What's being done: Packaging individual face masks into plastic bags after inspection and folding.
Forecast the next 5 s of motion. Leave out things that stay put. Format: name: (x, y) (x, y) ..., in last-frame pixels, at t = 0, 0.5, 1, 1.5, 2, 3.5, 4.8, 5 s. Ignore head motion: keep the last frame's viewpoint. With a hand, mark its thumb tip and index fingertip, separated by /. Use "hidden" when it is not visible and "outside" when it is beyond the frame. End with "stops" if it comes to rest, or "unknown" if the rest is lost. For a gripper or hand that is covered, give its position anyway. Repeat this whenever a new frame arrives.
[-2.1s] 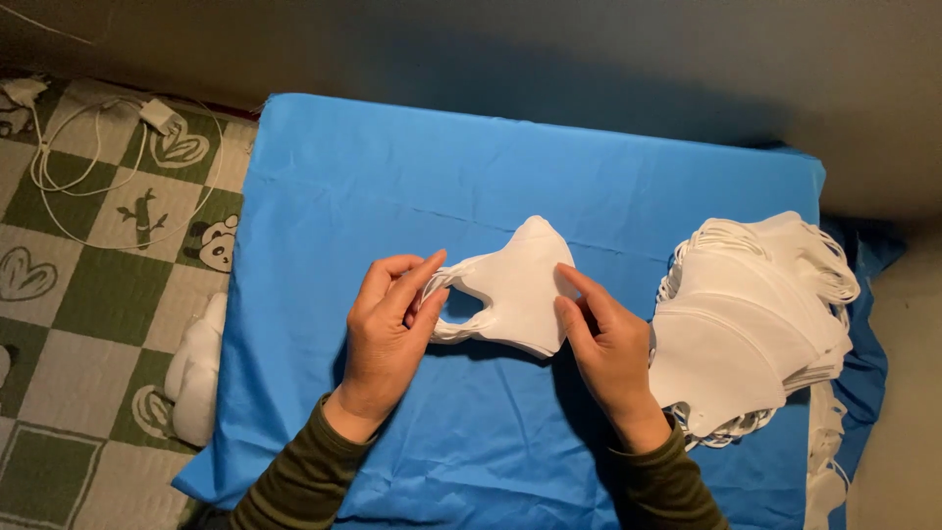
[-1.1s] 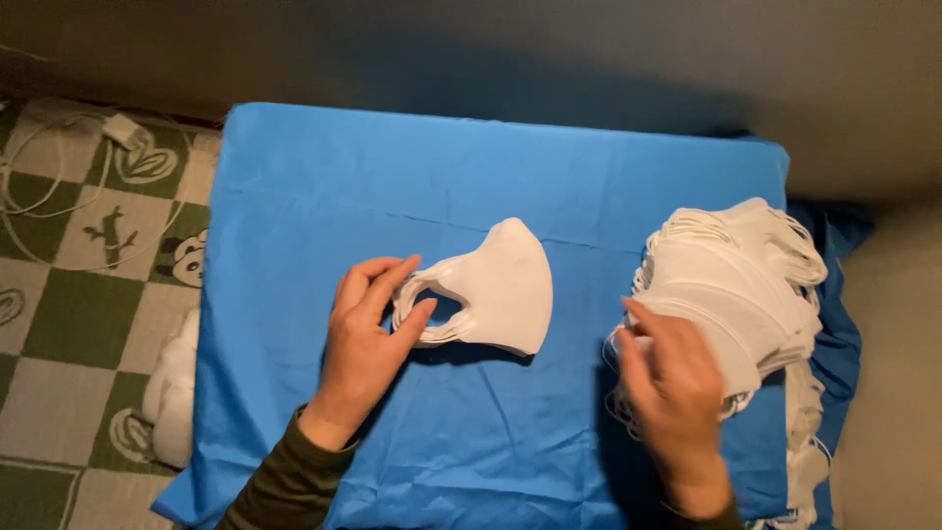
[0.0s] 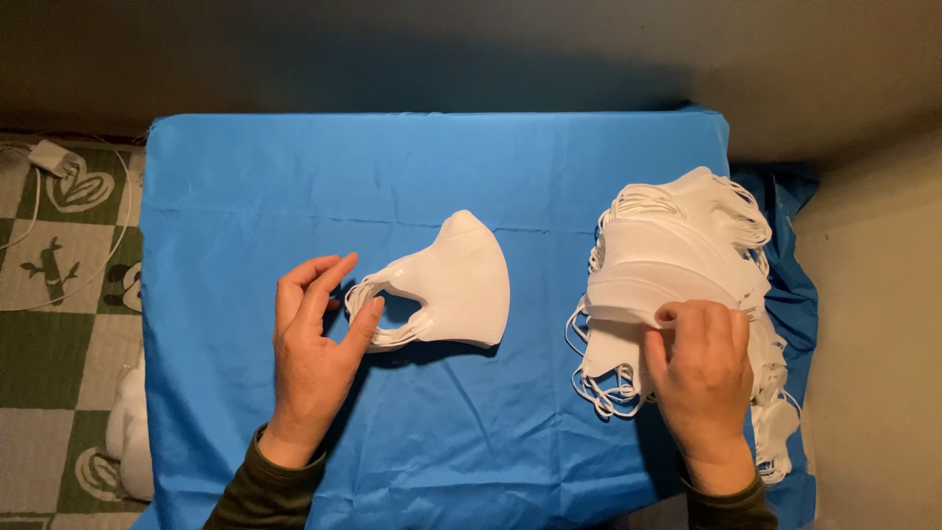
white face mask: (648, 312) (645, 351) (491, 345) (448, 287) (444, 293) hidden hidden hidden
white face mask: hidden hidden hidden (636, 332) (636, 332) (625, 378) (449, 288) hidden
left hand: (381, 309)/(356, 260) (386, 317)/(361, 263) (413, 401)/(420, 318) (368, 299)/(358, 261) (372, 304)/(372, 264) (395, 348)/(382, 285) (377, 301)/(375, 267) (388, 304)/(360, 258)
right hand: (655, 331)/(666, 313) (664, 362)/(661, 338) (560, 356)/(558, 310) (504, 286)/(503, 250) (501, 289)/(482, 260) (660, 396)/(647, 369) (504, 294)/(491, 264) (595, 303)/(593, 271)

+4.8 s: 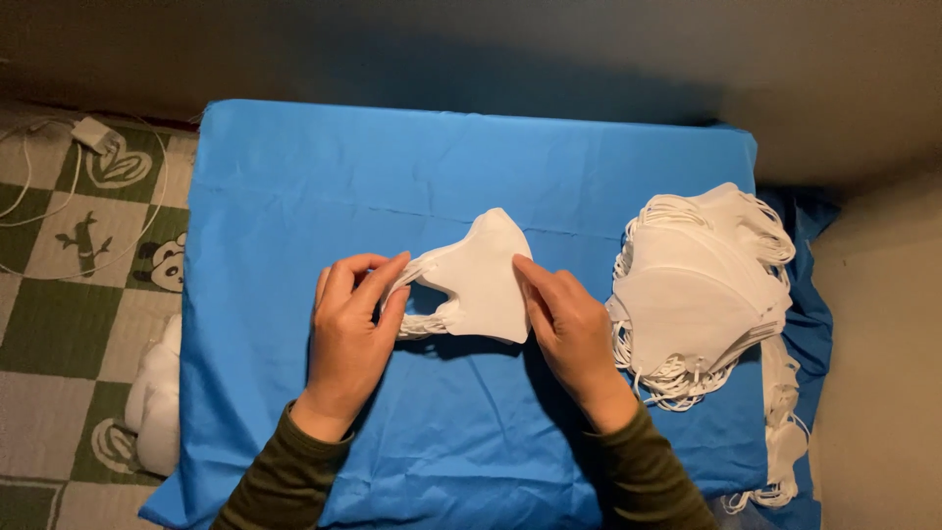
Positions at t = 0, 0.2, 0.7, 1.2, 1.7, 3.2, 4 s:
stack of white face masks: (477, 283) (477, 283) (477, 283) (477, 283) (477, 283) (496, 303) (485, 334)
white face mask: (680, 314) (680, 314) (672, 301) (560, 399) (480, 287) hidden hidden
left hand: (407, 286)/(409, 253) (420, 289)/(397, 242) (418, 297)/(397, 249) (457, 462)/(484, 317) (408, 297)/(399, 258) (477, 314)/(480, 283) (485, 349)/(493, 303)
right hand: (529, 287)/(519, 257) (617, 302)/(619, 269) (699, 314)/(696, 285) (626, 400)/(597, 379) (532, 295)/(543, 249) (515, 332)/(544, 267) (511, 379)/(543, 302)

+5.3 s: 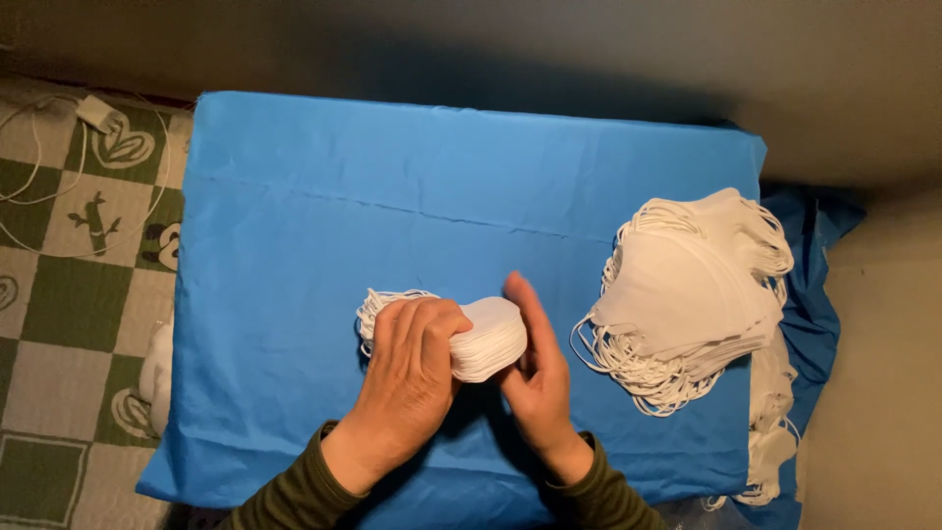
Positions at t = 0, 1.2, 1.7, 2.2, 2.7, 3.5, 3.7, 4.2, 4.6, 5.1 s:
stack of white face masks: (468, 336) (504, 337) stops
clear plastic bag: hidden hidden hidden hidden hidden (643, 351) (658, 382) (602, 406) (595, 419) (504, 202)
bunch of clear plastic bags: hidden hidden outside outside (702, 506) (666, 399) (673, 422) (645, 460) (646, 481) (789, 496)
left hand: (456, 350)/(465, 319) (429, 350)/(420, 300) (425, 360)/(410, 315) (420, 363)/(410, 321) (428, 356)/(418, 294) (373, 265)/(384, 242) (541, 319)/(524, 199) (594, 297)/(598, 271) (597, 345)/(590, 308) (383, 236)/(380, 224)
right hand: (493, 364)/(521, 285) (623, 367)/(651, 321) outside outside unknown

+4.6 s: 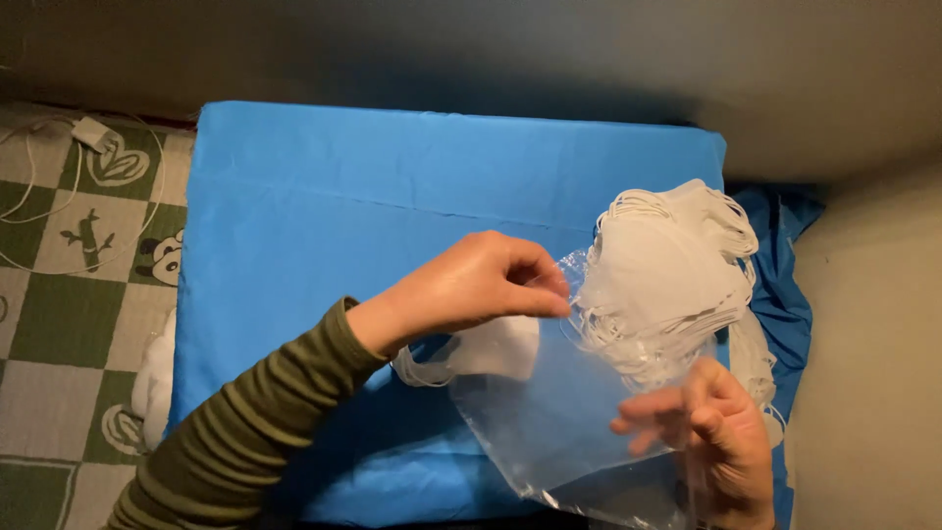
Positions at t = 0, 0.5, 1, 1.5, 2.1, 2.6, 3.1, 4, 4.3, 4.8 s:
stack of white face masks: (493, 343) (493, 343) (493, 343) (493, 343) (480, 336) (430, 342) (433, 335) (427, 329) (424, 310) (430, 300)
clear plastic bag: (567, 383) (469, 170) (386, 207) (374, 209) (393, 215) (417, 242) stops
bunch of clear plastic bags: (618, 442) (762, 470) hidden hidden hidden hidden hidden hidden hidden hidden
left hand: (562, 308)/(556, 279) (368, 205)/(364, 187) (352, 284)/(368, 306) (373, 260)/(385, 206) (379, 273)/(396, 222) (408, 284)/(421, 271) (428, 280)/(429, 275) (409, 306)/(390, 257) (394, 292)/(403, 279) (397, 314)/(403, 270)
right hand: (695, 408)/(694, 412) (874, 459)/(868, 402) (895, 419)/(871, 400) (504, 347)/(544, 290) (496, 342)/(519, 311) (464, 344)/(470, 286) (458, 331)/(440, 297) (469, 367)/(432, 309) (466, 297)/(437, 278) (472, 299)/(419, 278)

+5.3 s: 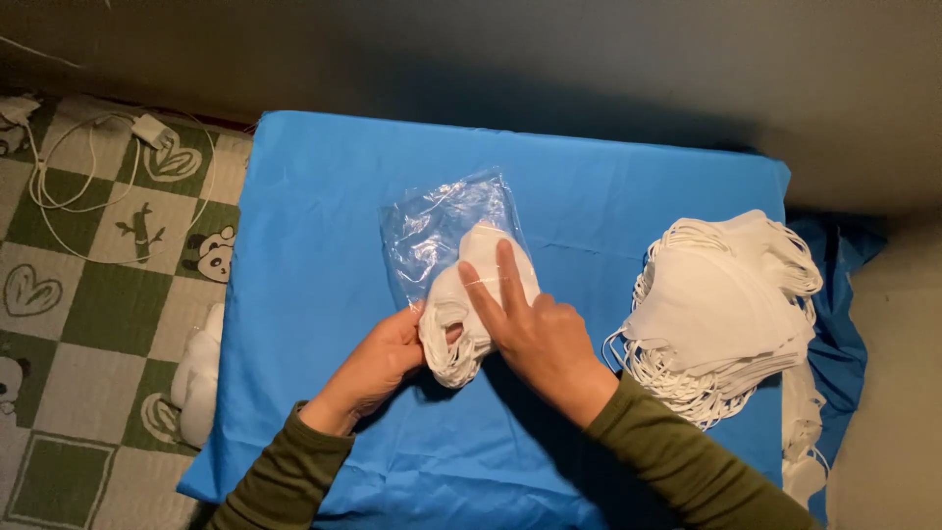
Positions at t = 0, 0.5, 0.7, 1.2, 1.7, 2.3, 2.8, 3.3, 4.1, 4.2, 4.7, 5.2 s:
stack of white face masks: (480, 291) (471, 263) (474, 258) (479, 252) (484, 249) (488, 249) (488, 249) (488, 249) (487, 255) (487, 254) (495, 301) (488, 336)
clear plastic bag: (453, 247) (455, 256) (464, 265) (471, 271) (477, 275) (473, 274) (477, 275) (478, 261) (475, 257) (476, 257) (485, 306) (478, 342)
left hand: (444, 347)/(455, 294) (441, 363)/(451, 293) (451, 371)/(459, 301) (414, 364)/(414, 281) (409, 192)/(411, 169) (442, 308)/(416, 252) (439, 316)/(453, 281) (460, 358)/(444, 317) (452, 300)/(411, 260) (464, 300)/(430, 275) (472, 350)/(462, 323) (445, 384)/(464, 350)
right hand: (517, 298)/(458, 259) (485, 293)/(429, 251) (480, 292)/(432, 247) (492, 297)/(458, 238) (491, 306)/(490, 276) (496, 344)/(502, 304) (524, 366)/(518, 314) (541, 314)/(538, 310) (532, 288)/(539, 301) (534, 285)/(542, 300) (525, 342)/(534, 310) (539, 372)/(520, 374)

